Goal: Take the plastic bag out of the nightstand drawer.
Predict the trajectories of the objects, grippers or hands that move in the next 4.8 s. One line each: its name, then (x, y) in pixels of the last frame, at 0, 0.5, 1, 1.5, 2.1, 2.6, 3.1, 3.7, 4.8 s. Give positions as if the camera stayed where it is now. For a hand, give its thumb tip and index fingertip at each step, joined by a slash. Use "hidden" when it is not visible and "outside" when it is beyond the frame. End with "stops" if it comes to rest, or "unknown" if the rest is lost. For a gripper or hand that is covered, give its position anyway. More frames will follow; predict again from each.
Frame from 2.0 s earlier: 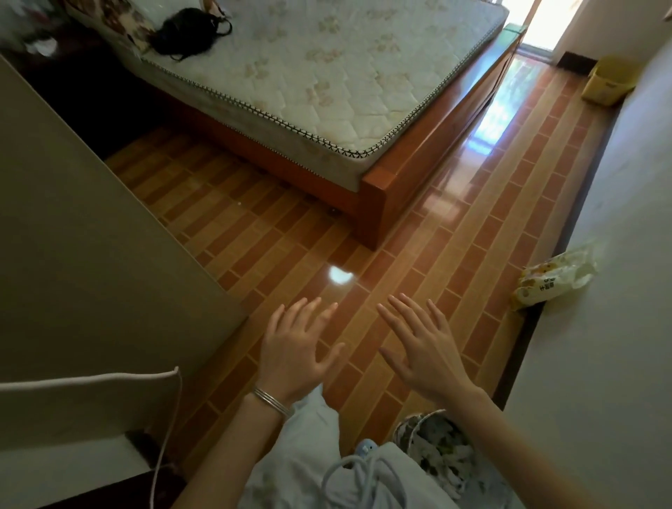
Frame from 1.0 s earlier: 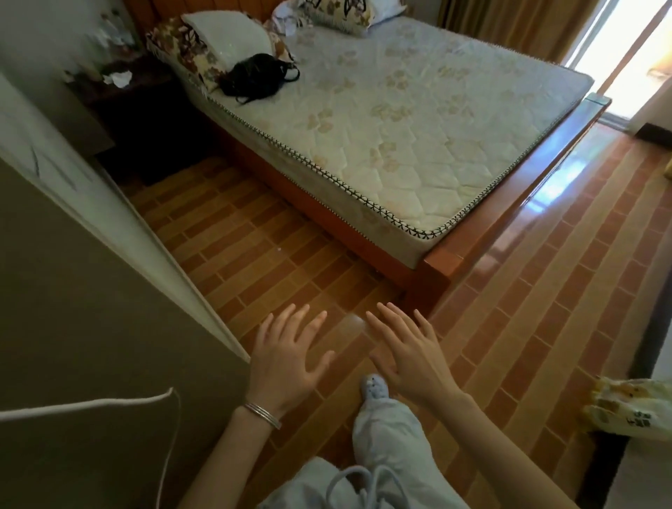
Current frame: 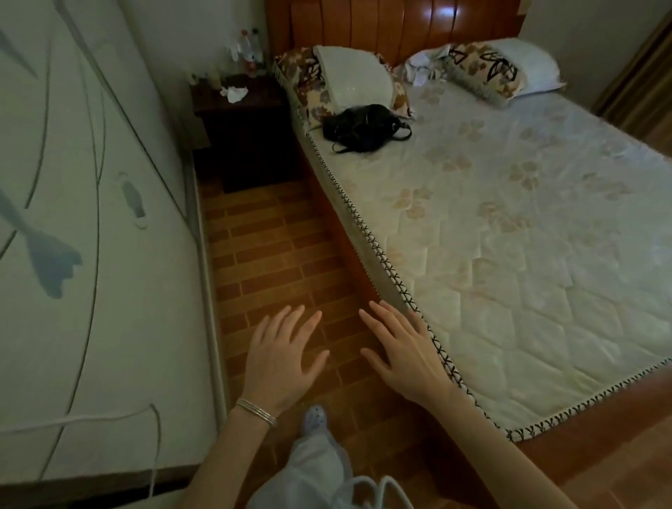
left hand: (327, 349)/(317, 315) (293, 221)/(285, 207) (284, 144)/(274, 135) (259, 118)/(253, 117) (224, 83)/(221, 81) (227, 70)/(225, 68) (236, 128)/(235, 126) (245, 175)/(244, 171) (241, 173)/(239, 167)
right hand: (362, 346)/(361, 309) (317, 221)/(316, 199) (306, 144)/(302, 131) (275, 118)/(271, 110) (239, 79)/(238, 76) (240, 65)/(238, 65) (251, 129)/(248, 123) (255, 171)/(254, 168) (254, 164)/(254, 166)

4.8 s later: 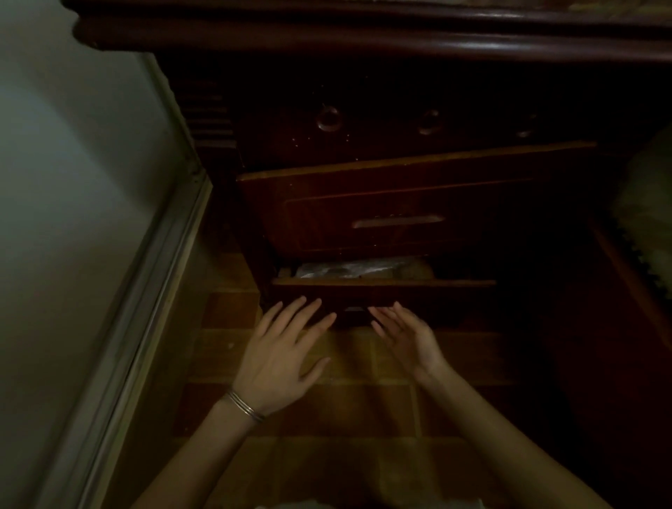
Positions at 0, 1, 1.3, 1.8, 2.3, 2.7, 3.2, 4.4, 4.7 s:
dark wooden drawer: (378, 299) (386, 373) (386, 373) (386, 373) (386, 373) (386, 373) (386, 373) (384, 312) (390, 289)
clear plastic bag: (352, 270) (352, 270) (352, 270) (370, 343) (374, 329) (410, 445) (411, 497) (397, 437) (397, 397)
left hand: (328, 359)/(329, 316) (343, 405)/(342, 355) (350, 376)/(346, 336) (351, 372)/(348, 333) (349, 361)/(348, 310) (370, 459)/(379, 391) (388, 469)/(390, 420) (394, 341)/(389, 307) (386, 318)/(383, 284)
right hand: (391, 307)/(385, 310) (421, 418)/(398, 410) (396, 337)/(391, 311) (385, 344)/(373, 314) (390, 328)/(391, 300) (439, 443)/(434, 412) (433, 490)/(429, 475) (417, 435)/(417, 422) (419, 396)/(421, 386)

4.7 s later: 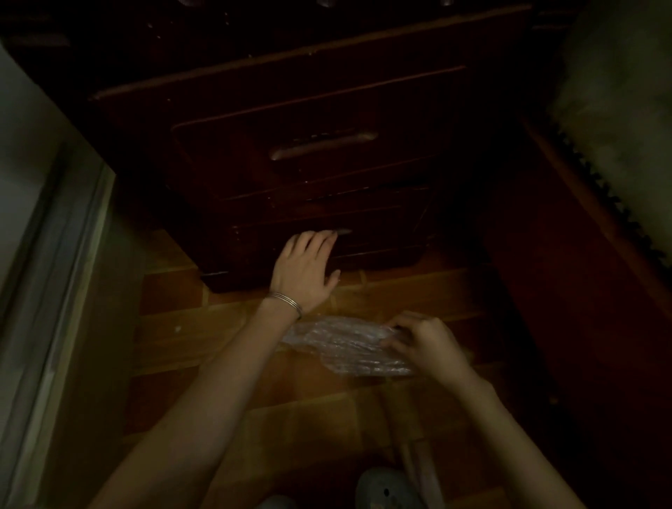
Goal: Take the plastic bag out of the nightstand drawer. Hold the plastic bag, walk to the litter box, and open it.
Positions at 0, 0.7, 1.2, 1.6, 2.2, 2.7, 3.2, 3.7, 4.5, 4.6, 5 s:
left hand: (337, 268)/(330, 233) (560, 30)/(447, 122) unknown
right hand: (380, 341)/(381, 331) outside unknown

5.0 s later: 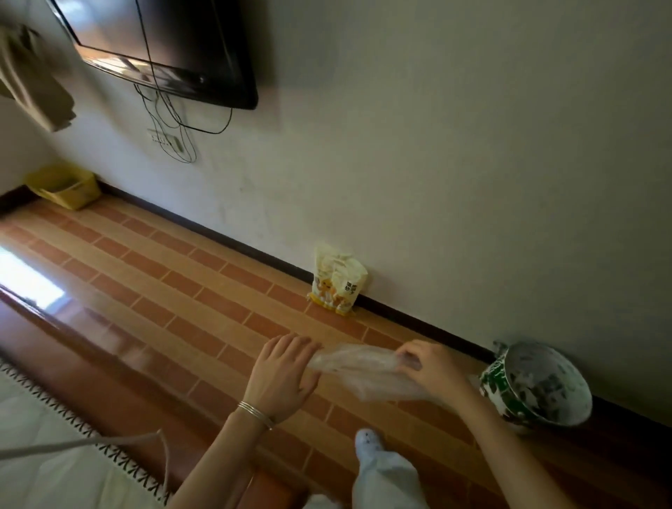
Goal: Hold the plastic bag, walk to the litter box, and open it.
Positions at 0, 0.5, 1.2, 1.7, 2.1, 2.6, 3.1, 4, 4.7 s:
clear plastic bag: (376, 373) (339, 266) (243, 229) (157, 208) (113, 192) (52, 154) outside outside outside
left hand: (319, 372)/(319, 350) (303, 267)/(299, 258) (206, 237)/(201, 233) (115, 215)/(111, 211) (72, 199)/(70, 201) (15, 162)/(10, 163) outside outside outside
right hand: (397, 365)/(395, 359) (355, 256)/(354, 253) (253, 218)/(252, 216) (167, 198)/(166, 198) (122, 182)/(121, 181) (61, 146)/(62, 146) outside outside outside

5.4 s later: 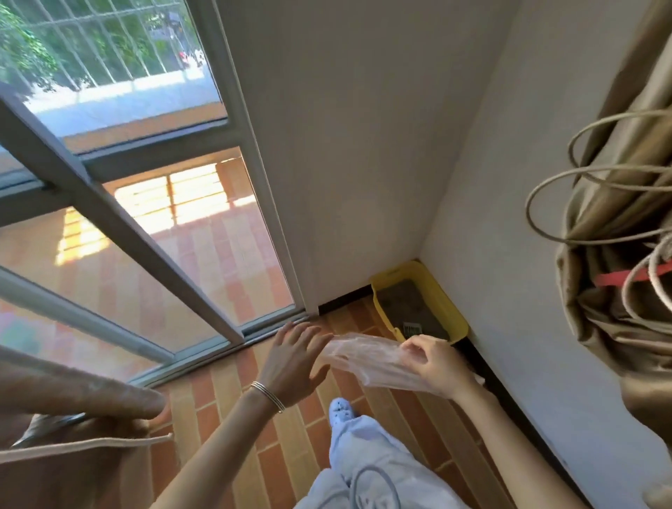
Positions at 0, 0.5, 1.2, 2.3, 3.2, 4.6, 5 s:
clear plastic bag: (380, 362) (374, 294) (370, 308) (364, 351) (358, 354) (361, 358) (353, 353)
left hand: (330, 372)/(331, 341) (337, 292)/(347, 269) (350, 297)/(363, 291) (350, 350)/(360, 344) (352, 349)/(357, 341) (353, 341)/(353, 342) (355, 339)/(353, 340)
right hand: (400, 355)/(401, 353) (388, 290)/(391, 290) (379, 310)/(383, 307) (369, 356)/(374, 350) (363, 346)/(369, 343) (379, 359)/(383, 356) (354, 350)/(358, 346)

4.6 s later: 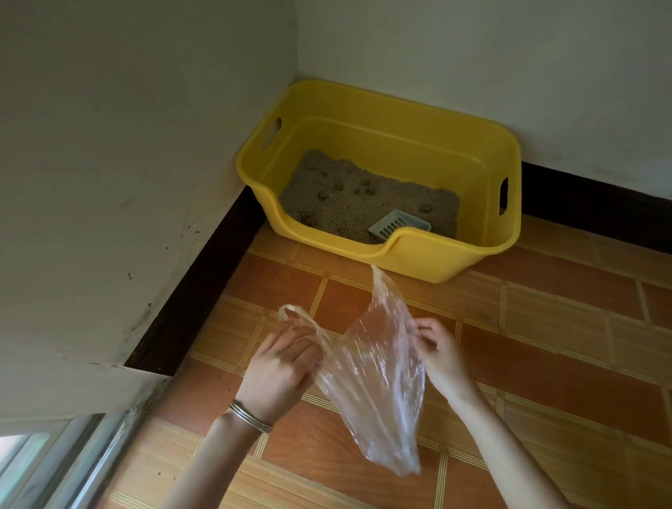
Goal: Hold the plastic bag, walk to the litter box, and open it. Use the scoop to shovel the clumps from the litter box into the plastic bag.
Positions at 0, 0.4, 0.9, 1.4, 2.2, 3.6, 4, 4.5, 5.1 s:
clear plastic bag: (373, 378) (354, 395) (334, 405) (368, 378) (356, 383) (366, 337) (365, 332) (357, 302) (364, 289)
left hand: (319, 359)/(319, 360) (325, 351)/(322, 358) (292, 329)/(305, 331) (336, 433)/(344, 405) (343, 389)/(341, 376) (326, 349)/(331, 323) (325, 368)/(328, 354) (319, 320)/(326, 312) (312, 221)/(314, 219)
right hand: (410, 340)/(407, 323) (348, 383)/(345, 361) (376, 416)/(366, 394) (418, 348)/(396, 345) (362, 377)/(352, 363) (411, 370)/(405, 350) (394, 373)/(399, 364) (397, 313)/(392, 311) (424, 222)/(424, 207)

